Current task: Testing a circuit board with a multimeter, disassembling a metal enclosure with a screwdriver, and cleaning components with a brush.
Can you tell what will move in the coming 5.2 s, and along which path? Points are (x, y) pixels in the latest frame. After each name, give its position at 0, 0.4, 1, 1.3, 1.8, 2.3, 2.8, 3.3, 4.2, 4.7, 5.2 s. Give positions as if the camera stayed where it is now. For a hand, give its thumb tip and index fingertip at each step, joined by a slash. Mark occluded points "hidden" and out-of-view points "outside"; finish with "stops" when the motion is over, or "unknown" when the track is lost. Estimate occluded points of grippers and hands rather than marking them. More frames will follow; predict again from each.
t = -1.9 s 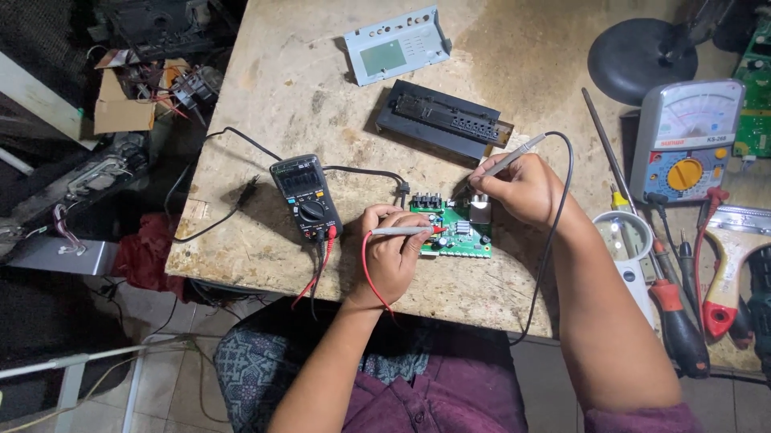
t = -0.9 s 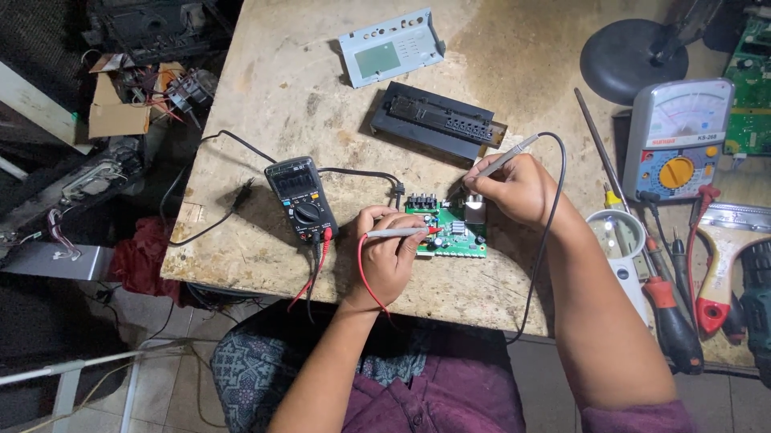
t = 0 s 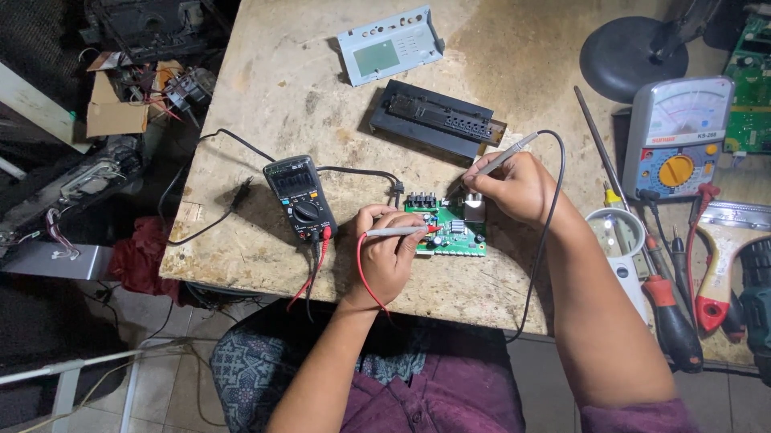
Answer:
gray test probe with red tip: (401, 231) (401, 230) (401, 230) (401, 231) (400, 230) (401, 231) (401, 230) (400, 231) (366, 224) (352, 216) (353, 217)
gray test probe with black tip: (505, 156) (505, 156) (505, 157) (505, 157) (506, 156) (505, 157) (506, 156) (505, 156) (535, 139) (581, 129) (520, 258)
left hand: (425, 231)/(423, 229) (425, 230)/(423, 228) (425, 231)/(422, 229) (425, 230)/(423, 228) (425, 231)/(423, 229) (425, 231)/(423, 229) (425, 231)/(422, 229) (425, 230)/(422, 228) (388, 215)/(393, 214) (373, 211)/(379, 206) (375, 213)/(381, 211)
right hand: (469, 182)/(462, 180) (469, 182)/(463, 180) (470, 183)/(464, 180) (470, 182)/(463, 180) (469, 181)/(464, 178) (469, 181)/(463, 180) (470, 182)/(463, 180) (469, 181)/(463, 179) (498, 140)/(497, 136) (551, 123)/(548, 121) (494, 241)/(496, 224)

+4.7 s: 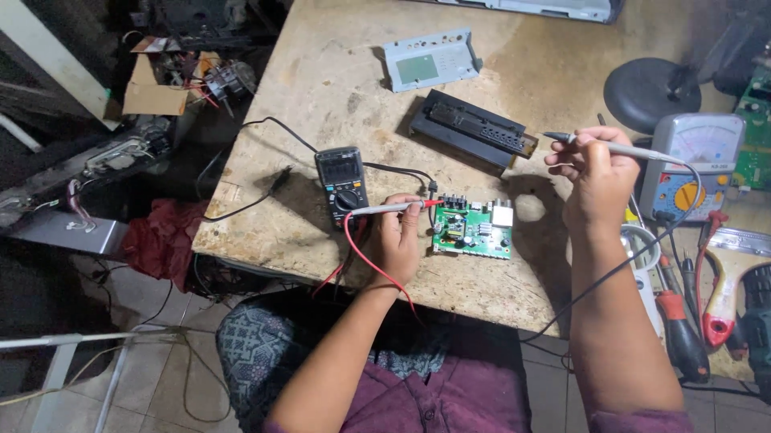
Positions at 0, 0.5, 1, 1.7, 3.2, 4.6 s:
gray test probe with red tip: (392, 208) (392, 209) (395, 212) (404, 228) (403, 221) (410, 223)
gray test probe with black tip: (612, 148) (548, 260) (541, 262) (537, 265) (546, 278) (560, 268)
left hand: (413, 205)/(417, 201) (415, 206)/(418, 206) (415, 210)/(420, 208) (423, 215)/(426, 203) (425, 224)/(426, 204) (441, 223)/(434, 197)
right hand: (584, 140)/(582, 138) (524, 243)/(527, 227) (514, 249)/(535, 246) (511, 256)/(528, 253) (512, 267)/(525, 267) (539, 258)/(554, 239)

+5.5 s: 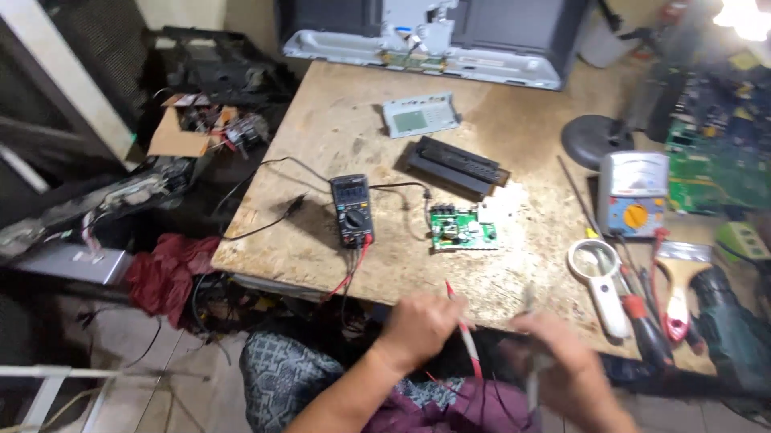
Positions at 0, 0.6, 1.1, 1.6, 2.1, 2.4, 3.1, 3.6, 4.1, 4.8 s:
gray test probe with red tip: (464, 330) (542, 261) stops
gray test probe with black tip: (532, 349) (569, 298) (553, 279) (561, 300) hidden hidden hidden hidden hidden (564, 283)
black digital multimeter: (352, 209) (352, 208) (341, 200) (321, 207) (315, 225) (317, 226) (321, 229) (293, 239) stops
black plastic casing: (454, 168) (454, 168) (454, 168) (454, 168) (449, 161) (465, 146) (513, 116) (522, 131) stops
gray metal enclosure plate: (420, 115) (420, 115) (420, 115) (420, 115) (420, 115) (420, 115) (420, 115) (418, 114) (433, 102) (392, 218)
left hand: (477, 322)/(460, 305) (376, 228)/(321, 191) (363, 216)/(318, 170) (350, 226)/(305, 168) (342, 242)/(301, 189) (340, 239)/(297, 194) (340, 244)/(303, 202) (311, 254)/(274, 210) (312, 253)/(267, 204) (383, 205)/(404, 202)
right hand: (507, 351)/(512, 332) (558, 307)/(551, 287) (550, 323)/(536, 284) (556, 291)/(554, 265) (455, 185)/(463, 138) (470, 172)/(479, 132) (504, 132)/(527, 101) (438, 104)/(441, 87) (463, 88)/(459, 91) (420, 236)/(424, 234)

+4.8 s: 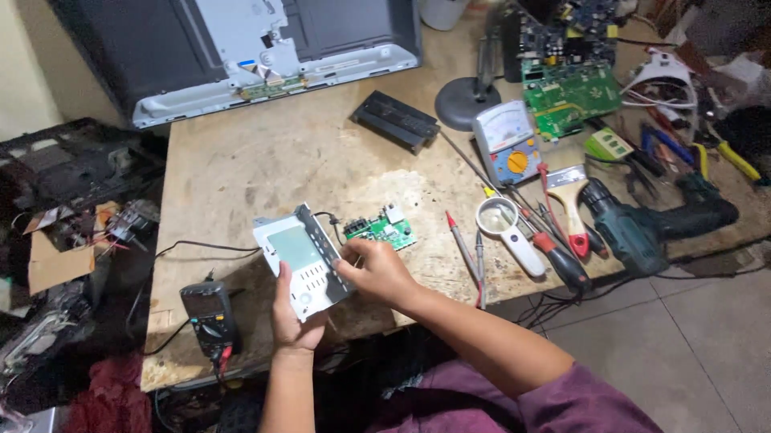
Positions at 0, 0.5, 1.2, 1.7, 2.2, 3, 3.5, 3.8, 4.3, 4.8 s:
gray metal enclosure plate: (304, 260) (263, 253) (280, 241) (276, 245) (263, 235) (270, 223) (268, 230) (263, 230) (264, 243) (308, 313)
paintbrush with red-tipped handle: (567, 196) (572, 194) (368, 210) (265, 213) (281, 182) (274, 194) (278, 213) (304, 215) (324, 227) (518, 195)
left hand: (282, 259)/(305, 243) (222, 258)/(253, 230) (237, 236)/(276, 220) (246, 235)/(277, 226) (228, 231)/(259, 220) (240, 225)/(254, 219) (229, 225)/(260, 212) (226, 221)/(258, 213) (238, 240)/(262, 231) (273, 320)/(300, 294)
right hand: (335, 267)/(340, 262) (577, 221)/(558, 213) (389, 205)/(387, 191) (261, 232)/(257, 220) (273, 197)/(269, 181) (277, 208)/(271, 202) (282, 223)/(272, 211) (313, 224)/(302, 214) (334, 248)/(326, 243) (516, 224)/(518, 214)

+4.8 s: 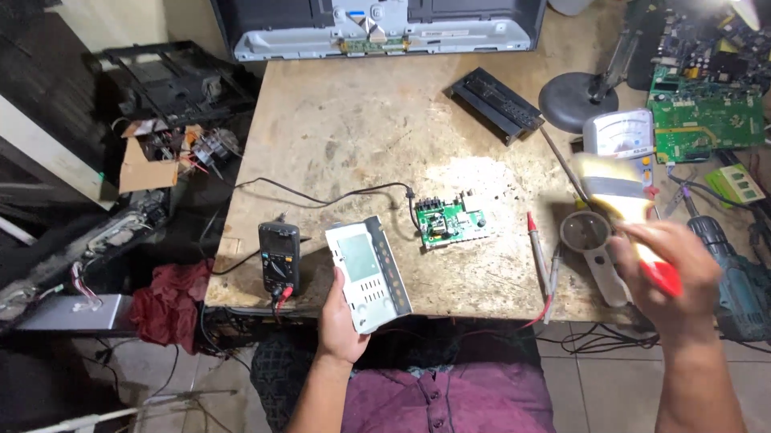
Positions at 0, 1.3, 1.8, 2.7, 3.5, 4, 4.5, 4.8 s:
gray metal enclosure plate: (367, 273) (370, 251) (374, 262) (374, 262) (374, 262) (374, 262) (374, 262) (370, 253)
paintbrush with red-tipped handle: (624, 210) (676, 245) stops
black power cord: (320, 202) (320, 202) (322, 201) (335, 193) (331, 193) (310, 177) (323, 180) (323, 180)
left hand: (338, 271)/(365, 253) (379, 245)/(349, 225) (417, 212)/(414, 224) (427, 217)/(425, 222) (425, 217)/(425, 220) (396, 146)/(395, 152) (385, 186)/(382, 158) (379, 304)/(365, 284)
right hand: (617, 241)/(624, 231) (472, 253)/(459, 208) (440, 248)/(432, 212) (441, 244)/(437, 226) (443, 244)/(437, 226) (443, 244)/(435, 224) (461, 216)/(455, 195) (458, 216)/(458, 205)

